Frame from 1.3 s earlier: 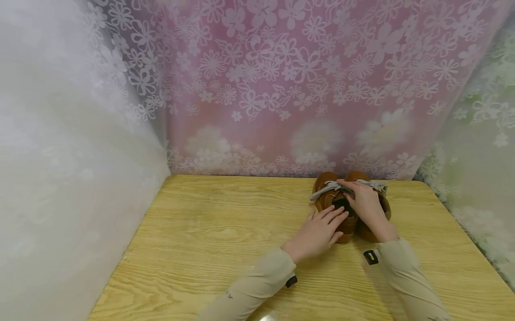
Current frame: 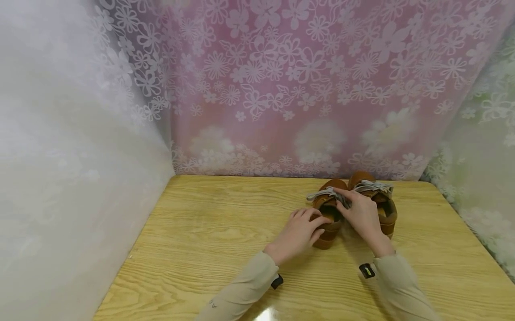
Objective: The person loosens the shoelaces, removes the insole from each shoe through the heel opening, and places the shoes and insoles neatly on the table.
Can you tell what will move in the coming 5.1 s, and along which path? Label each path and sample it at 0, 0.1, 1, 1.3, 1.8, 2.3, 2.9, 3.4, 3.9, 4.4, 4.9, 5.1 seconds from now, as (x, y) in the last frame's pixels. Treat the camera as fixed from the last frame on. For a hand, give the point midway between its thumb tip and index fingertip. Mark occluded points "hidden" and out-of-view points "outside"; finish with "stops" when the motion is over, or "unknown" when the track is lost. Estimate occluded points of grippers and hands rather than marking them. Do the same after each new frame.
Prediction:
brown suede shoe: (330, 210) (328, 211) (320, 218) (318, 218) (312, 221) (310, 222) (304, 224) (301, 228) (294, 232) (291, 232) stops
grey shoelace: (328, 193) (327, 193) (327, 203) (327, 203) (322, 207) (320, 211) (316, 213) (313, 221) (304, 224) (300, 225) stops
yellow insole: (328, 218) (326, 218) (311, 221) (311, 221) (303, 223) (297, 225) (292, 225) (285, 228) (280, 229) (276, 229) stops
left hand: (332, 225) (329, 226) (315, 226) (312, 227) (305, 216) (305, 219) (302, 219) (296, 218) (285, 217) (280, 218) stops
right hand: (339, 195) (338, 197) (347, 196) (347, 202) (343, 209) (338, 212) (330, 207) (329, 213) (322, 220) (316, 214) (307, 218) (307, 218)

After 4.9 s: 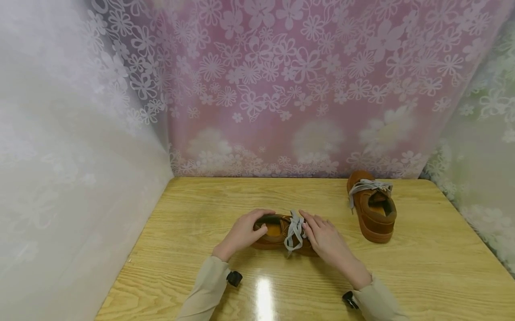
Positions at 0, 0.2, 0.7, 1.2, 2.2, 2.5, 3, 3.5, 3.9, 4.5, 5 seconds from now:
grey shoelace: (295, 227) (296, 228) (296, 228) (296, 228) (289, 224) stops
left hand: (276, 218) (276, 218) (279, 212) (296, 228) (285, 215) (271, 203) (283, 217) (289, 219) (279, 207) (279, 208) (289, 218)

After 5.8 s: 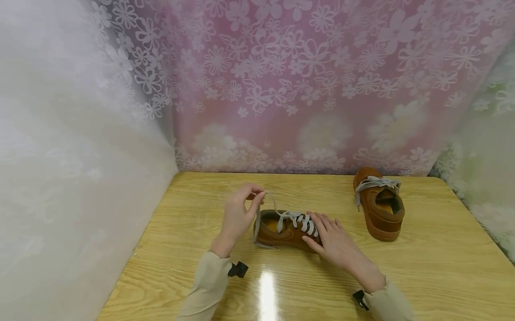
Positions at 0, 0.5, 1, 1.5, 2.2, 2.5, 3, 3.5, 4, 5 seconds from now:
grey shoelace: (287, 218) (292, 224) (293, 222) (295, 222) (297, 222) (296, 221) (297, 223) (295, 220) stops
left hand: (272, 194) (295, 211) (289, 205) (290, 186) (302, 214) (302, 207) (305, 216) (295, 206) (303, 215) (305, 194)

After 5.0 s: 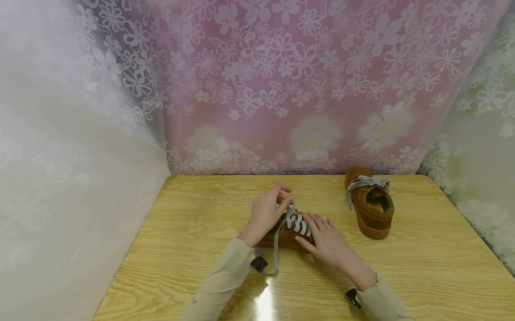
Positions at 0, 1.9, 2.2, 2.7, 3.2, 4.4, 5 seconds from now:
grey shoelace: (289, 219) (287, 222) (289, 221) (285, 221) (287, 223) (291, 227) (289, 233)
left hand: (297, 195) (285, 208) (291, 211) (278, 197) (286, 214) (293, 220) (285, 231)

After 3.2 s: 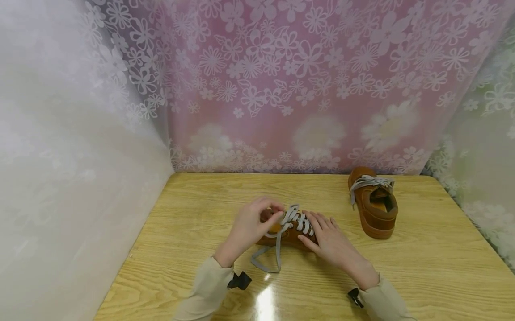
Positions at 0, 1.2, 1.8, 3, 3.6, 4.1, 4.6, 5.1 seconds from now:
grey shoelace: (291, 221) (294, 226) (292, 231) (291, 229) stops
left hand: (290, 212) (297, 219) (288, 229) (293, 225) (295, 204) (291, 226) (291, 202) (291, 222)

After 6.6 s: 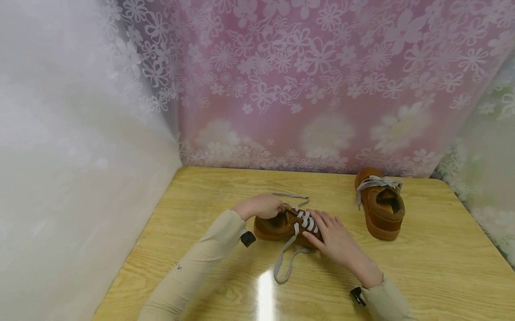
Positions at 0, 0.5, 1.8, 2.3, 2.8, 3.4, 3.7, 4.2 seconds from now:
yellow insole: (276, 222) hidden (277, 221) (277, 222) (277, 218) (277, 216) (275, 216) (266, 214)
left hand: (289, 211) (294, 213) (289, 219) (291, 220) (292, 214) (291, 210) (286, 208) (269, 203)

